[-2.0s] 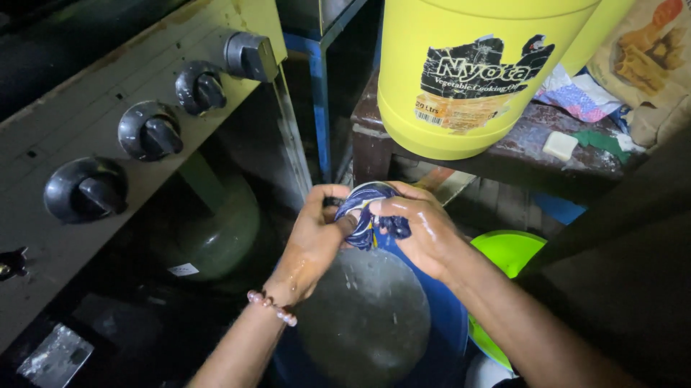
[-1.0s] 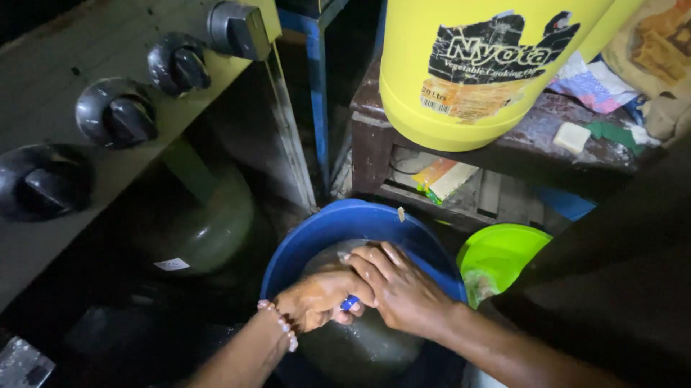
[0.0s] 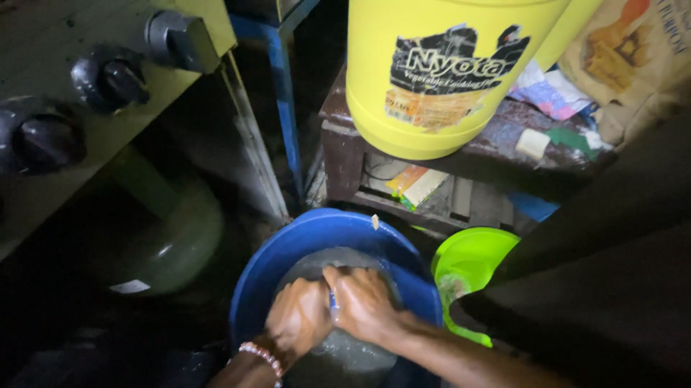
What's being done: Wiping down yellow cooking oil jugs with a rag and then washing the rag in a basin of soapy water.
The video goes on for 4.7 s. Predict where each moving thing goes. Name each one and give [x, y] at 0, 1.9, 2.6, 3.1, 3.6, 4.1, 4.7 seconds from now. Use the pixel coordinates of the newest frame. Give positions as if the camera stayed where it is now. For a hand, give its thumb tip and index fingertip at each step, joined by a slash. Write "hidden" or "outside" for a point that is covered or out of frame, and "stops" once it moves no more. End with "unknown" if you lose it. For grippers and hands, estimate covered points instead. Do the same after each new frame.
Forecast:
navy, white and yellow striped rag: [333, 302] hidden [323, 308] [336, 254] [331, 219] [337, 219] [356, 230]

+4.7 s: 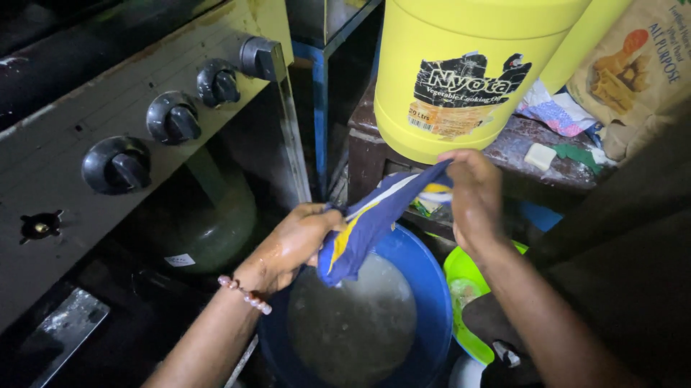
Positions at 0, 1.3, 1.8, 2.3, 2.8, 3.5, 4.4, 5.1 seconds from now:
navy, white and yellow striped rag: [376, 219] [363, 208] [388, 231] [374, 186] [371, 183] [377, 207] [366, 209] [381, 197]
left hand: [343, 223]/[346, 230] [343, 169]/[342, 172] [372, 200]/[377, 254] [293, 153]/[301, 160] [276, 150]/[280, 165] [304, 198]/[309, 169] [281, 180]/[302, 160] [296, 162]/[295, 173]
right hand: [452, 168]/[438, 155] [408, 197]/[416, 192] [397, 168]/[391, 181] [447, 132]/[443, 150] [461, 144]/[461, 132] [451, 162]/[445, 146] [440, 192]/[438, 172] [451, 145]/[455, 148]

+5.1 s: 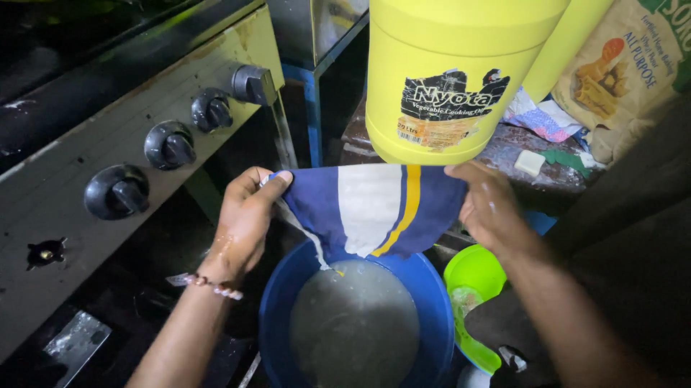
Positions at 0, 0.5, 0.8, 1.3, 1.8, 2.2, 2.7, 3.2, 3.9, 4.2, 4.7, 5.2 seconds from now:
navy, white and yellow striped rag: [370, 208] [356, 247] [350, 235] [339, 225] [355, 233] [364, 262] [374, 243] [497, 171] [410, 174] [404, 170] [354, 150] outside
left hand: [287, 178]/[287, 188] [359, 198]/[360, 195] [346, 198]/[349, 186] [317, 180]/[322, 166] [323, 185]/[324, 177] [348, 236]/[343, 200] [355, 224]/[349, 217] [355, 196]/[345, 194] [345, 182]/[344, 187] [340, 179]/[338, 182] [326, 187]/[322, 194] [325, 190]/[324, 197]
right hand: [434, 156]/[439, 158] [371, 196]/[367, 196] [377, 185]/[359, 187] [370, 199]/[360, 192] [367, 196]/[368, 197] [375, 234]/[391, 210] [381, 241]/[381, 225] [498, 160]/[520, 146] [403, 173]/[431, 166] [388, 188]/[404, 173] [377, 140]/[378, 127] outside

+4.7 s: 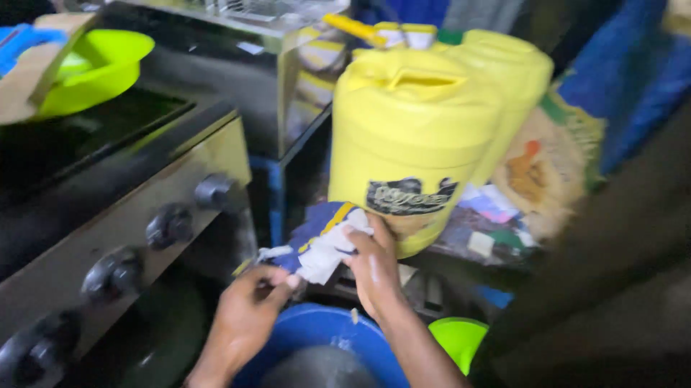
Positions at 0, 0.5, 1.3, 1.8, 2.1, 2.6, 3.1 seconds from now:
navy, white and yellow striped rag: [322, 239] [485, 108] [465, 98] [462, 74] [424, 55] [419, 55] [453, 85]
left hand: [293, 280]/[288, 287] [291, 283]/[290, 289] [295, 281]/[292, 280] [319, 290]/[311, 294] [315, 291]/[310, 301] [308, 290]/[299, 294] [305, 290]/[300, 288]
right hand: [345, 230]/[346, 216] [489, 96]/[473, 83] [449, 99]/[437, 92] [465, 64]/[467, 67] [424, 47]/[420, 52] [426, 52]/[424, 44] [473, 83]/[464, 69]

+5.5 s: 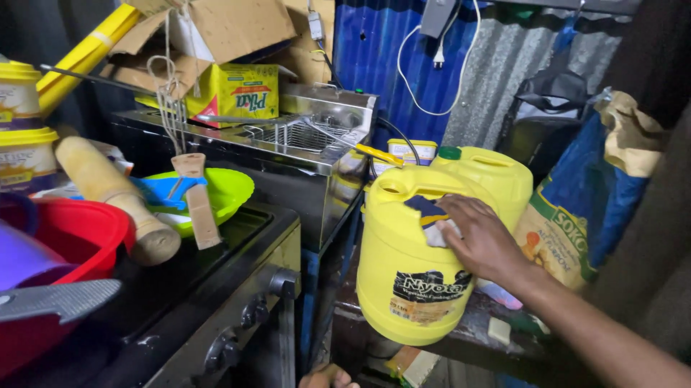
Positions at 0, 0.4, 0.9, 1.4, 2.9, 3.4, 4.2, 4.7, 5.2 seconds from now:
navy, white and yellow striped rag: [433, 220] [497, 258] [373, 373] [359, 358] outside outside outside outside hidden
left hand: [339, 377]/[347, 385] outside outside/[381, 351] [369, 355]/[356, 338] outside/[384, 386] outside outside outside outside
right hand: [441, 224]/[437, 202] [504, 249]/[496, 262] [382, 373]/[384, 387] [407, 268]/[479, 218] [388, 362]/[381, 361] outside outside outside outside

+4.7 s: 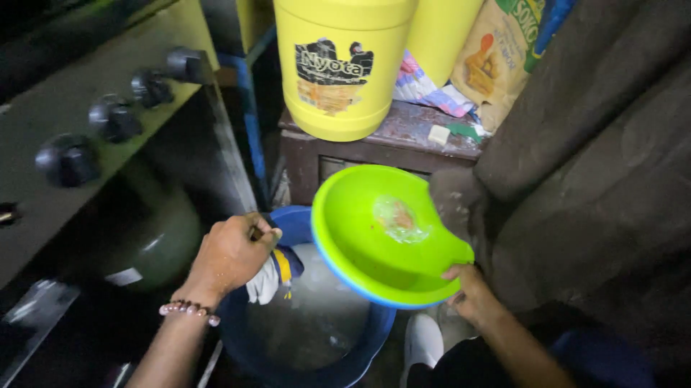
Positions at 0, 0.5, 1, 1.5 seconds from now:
lime green basin nested in a blue one: [389, 235] [329, 332] [348, 326] [300, 351]
crumpled clear plastic wrapper with scraps: [397, 220] [290, 250] [290, 294] [281, 290]
left hand: [276, 234]/[270, 245] [235, 346]/[242, 333] [272, 379]/[254, 370] [249, 382]/[238, 373]
right hand: [443, 278]/[441, 260] [391, 248]/[387, 229] [298, 314]/[287, 272] [288, 277]/[278, 282]

